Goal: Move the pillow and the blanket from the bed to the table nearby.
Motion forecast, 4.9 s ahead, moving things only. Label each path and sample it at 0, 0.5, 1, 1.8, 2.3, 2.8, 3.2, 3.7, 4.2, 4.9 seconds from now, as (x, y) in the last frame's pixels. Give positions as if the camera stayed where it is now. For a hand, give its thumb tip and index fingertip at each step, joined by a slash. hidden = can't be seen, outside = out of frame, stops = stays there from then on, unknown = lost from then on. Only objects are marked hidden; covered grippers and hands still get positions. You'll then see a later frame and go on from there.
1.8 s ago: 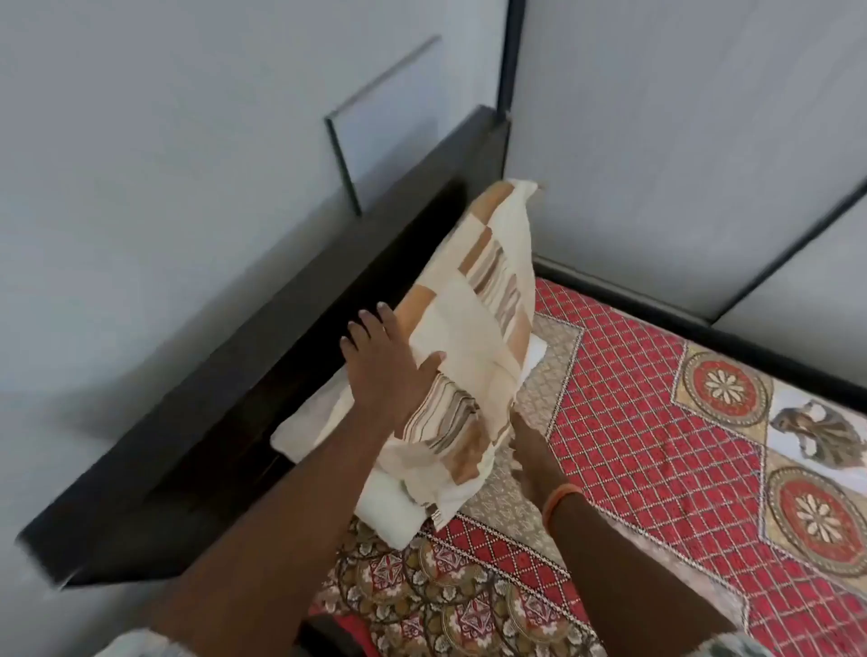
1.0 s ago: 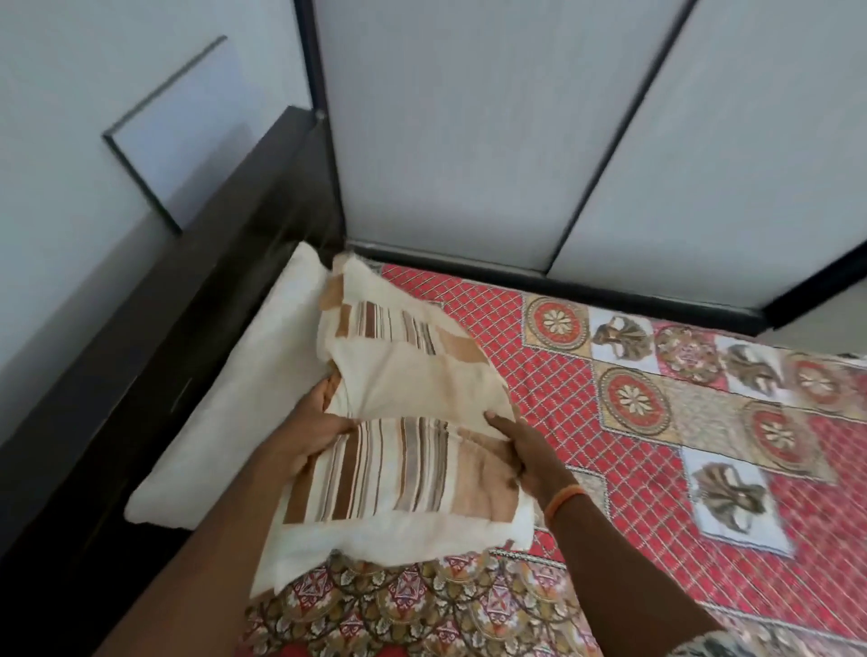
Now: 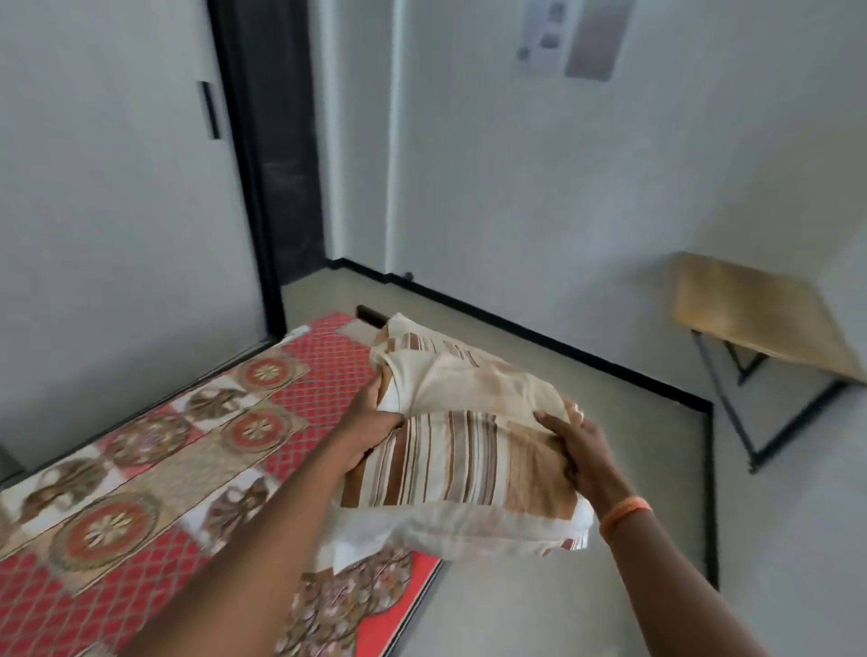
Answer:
cream and brown striped pillow: (467, 433) (629, 340) (743, 291) (779, 302) (788, 301) (756, 329) stops
left hand: (423, 403)/(399, 367) (605, 306)/(582, 281) (718, 263)/(705, 242) (772, 297)/(737, 292) (774, 292)/(740, 289) (720, 331)/(699, 321) (604, 356)/(580, 350) (466, 574)/(437, 605) outside unknown
right hand: (534, 416)/(536, 410) (702, 329)/(708, 328) (813, 277)/(815, 281) (802, 305)/(824, 310) (808, 306)/(828, 308) (735, 325)/(748, 313) (628, 331)/(624, 323) (464, 459)/(455, 451) outside outside

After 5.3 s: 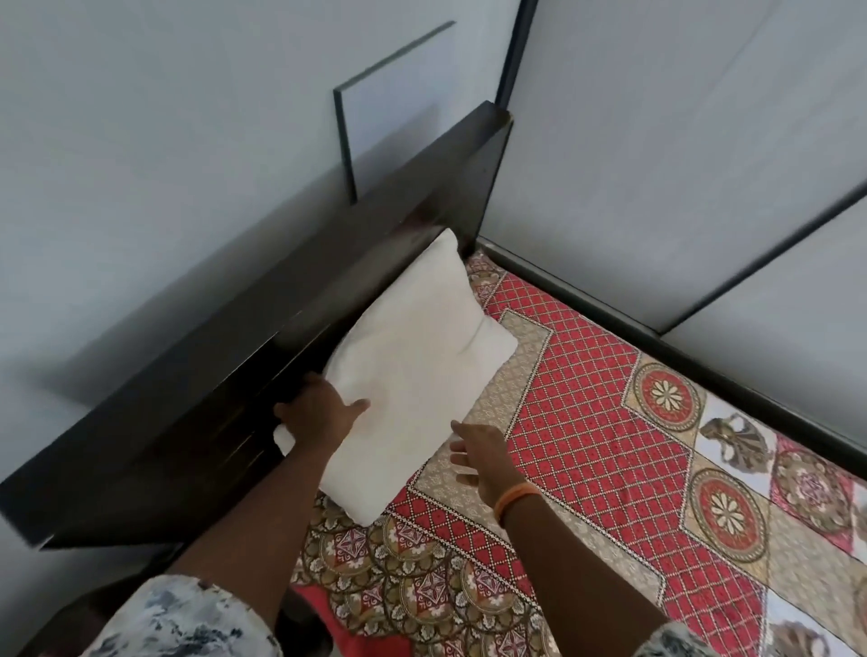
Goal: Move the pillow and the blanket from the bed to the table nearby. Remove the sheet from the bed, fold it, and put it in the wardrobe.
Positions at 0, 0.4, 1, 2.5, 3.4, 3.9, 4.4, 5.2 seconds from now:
white pillow: (404, 373) (512, 417) outside hidden hidden hidden hidden hidden
left hand: (367, 399)/(319, 387) (591, 395)/(578, 375) unknown
right hand: (458, 428)/(458, 439) (604, 484)/(591, 496) outside unknown

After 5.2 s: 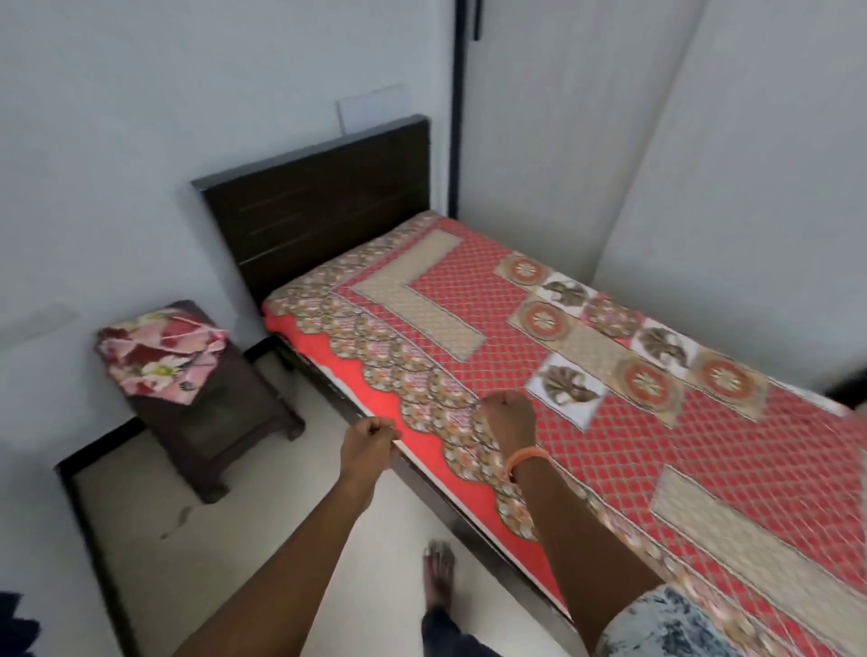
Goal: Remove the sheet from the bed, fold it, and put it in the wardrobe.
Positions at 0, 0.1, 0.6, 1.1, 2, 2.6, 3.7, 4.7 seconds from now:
red patterned bedsheet: (576, 386) (576, 386) (576, 386) (576, 386) (440, 268) (464, 283) (486, 322) (616, 439)
left hand: (387, 424)/(392, 424) (349, 385)/(354, 385) (265, 289)/(266, 289) (288, 290)/(278, 294) (369, 262)/(371, 264) (392, 267)/(374, 245) (381, 303)/(398, 301) (509, 336)/(533, 332)
right hand: (479, 401)/(481, 406) (431, 357)/(433, 362) (314, 263)/(310, 265) (307, 278)/(310, 276) (387, 253)/(392, 258) (391, 236)/(410, 231) (400, 316)/(404, 322) (653, 367)/(679, 315)

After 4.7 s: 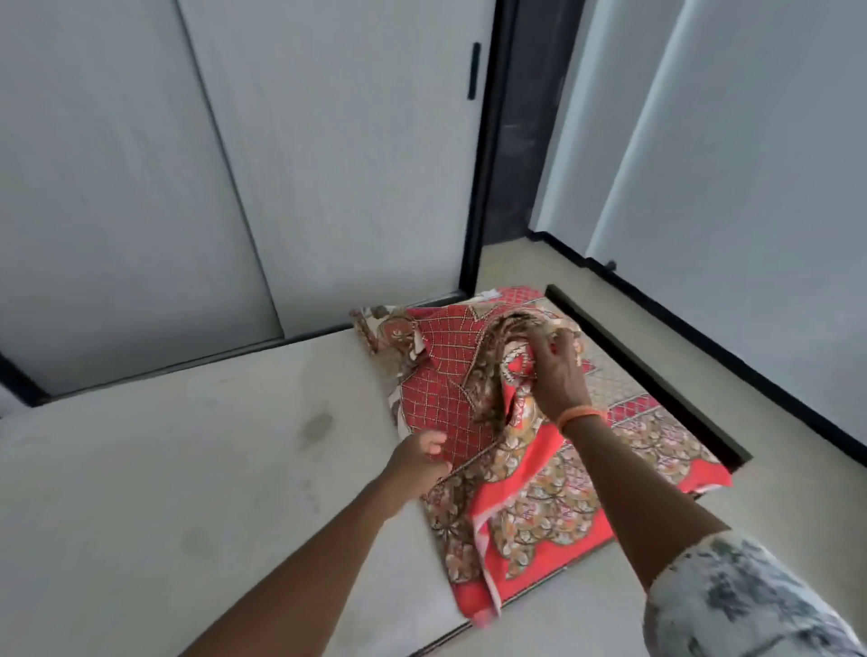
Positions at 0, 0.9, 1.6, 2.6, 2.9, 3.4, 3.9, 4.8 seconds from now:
red patterned bedsheet: (522, 433) (548, 374) (577, 389) (482, 393) (481, 397) (461, 383) (460, 381) (501, 419)
left hand: (447, 468)/(445, 439) (650, 414)/(603, 423) (641, 421)/(602, 443) (465, 391)/(455, 398) (480, 379)/(454, 400) (495, 364)/(499, 380) (494, 368)/(498, 380) (512, 412)/(507, 406)
right hand: (550, 377)/(528, 329) (665, 444)/(677, 446) (672, 417)/(696, 441) (507, 398)/(506, 397) (513, 366)/(517, 366) (504, 336)/(530, 333) (495, 371)/(493, 374) (558, 416)/(557, 419)

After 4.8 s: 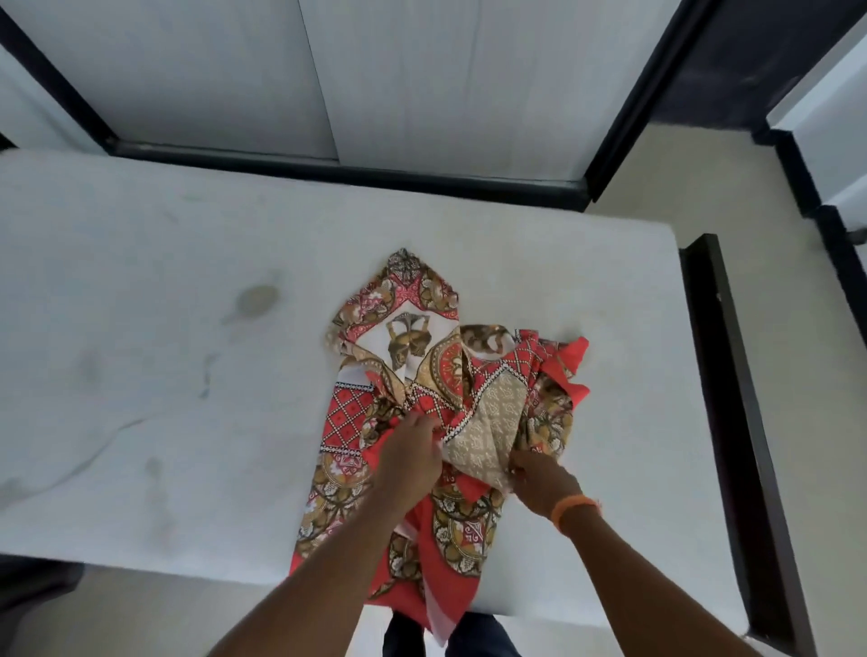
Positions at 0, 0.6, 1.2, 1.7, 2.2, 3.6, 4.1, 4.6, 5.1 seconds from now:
red patterned bedsheet: (433, 427) (450, 427) (480, 387) (482, 306) (466, 305) (584, 218) (570, 213) (564, 243) (668, 252)
left hand: (435, 440)/(439, 422) (491, 333)/(493, 330) (470, 266)/(468, 271) (422, 84)/(421, 79) (387, 60)/(361, 50) outside/(652, 22) unknown
right hand: (513, 474)/(512, 474) (549, 344)/(575, 336) (647, 287)/(659, 277) (768, 102)/(768, 78) outside unknown

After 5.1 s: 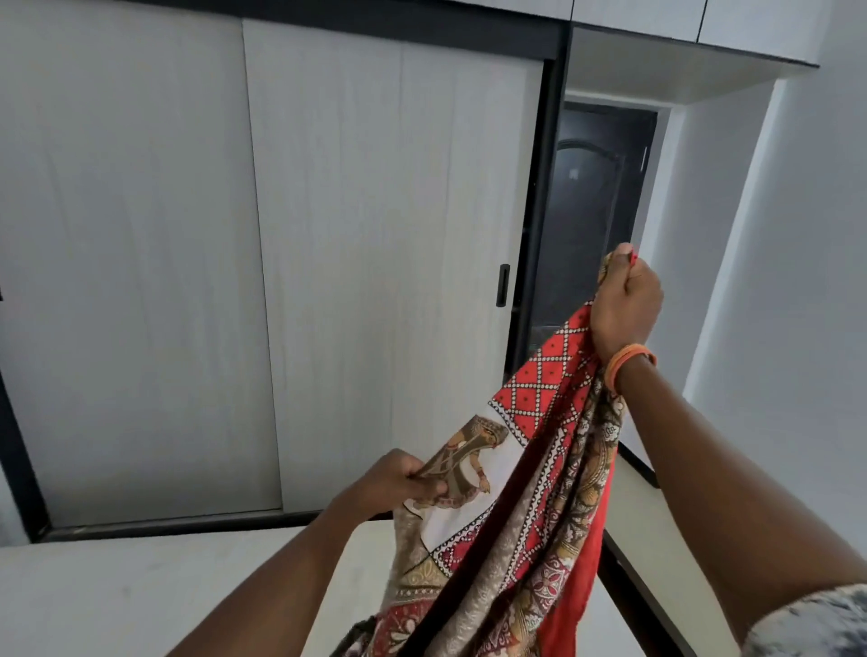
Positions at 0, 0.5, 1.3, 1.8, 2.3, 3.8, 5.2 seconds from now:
red patterned bedsheet: (515, 515) (427, 521) (474, 497) (421, 509) (433, 479) (412, 486) (395, 502)
left hand: (449, 481)/(431, 494) (465, 322)/(477, 324) (384, 449)/(360, 469) (420, 353)/(397, 343) (306, 423)/(297, 435) (334, 405)/(326, 437) (306, 353)/(318, 358)
right hand: (623, 252)/(609, 296) (459, 305)/(448, 326) (549, 264)/(554, 313) (412, 361)/(434, 358) (478, 266)/(491, 286) (426, 304)/(435, 317) (420, 344)/(432, 310)

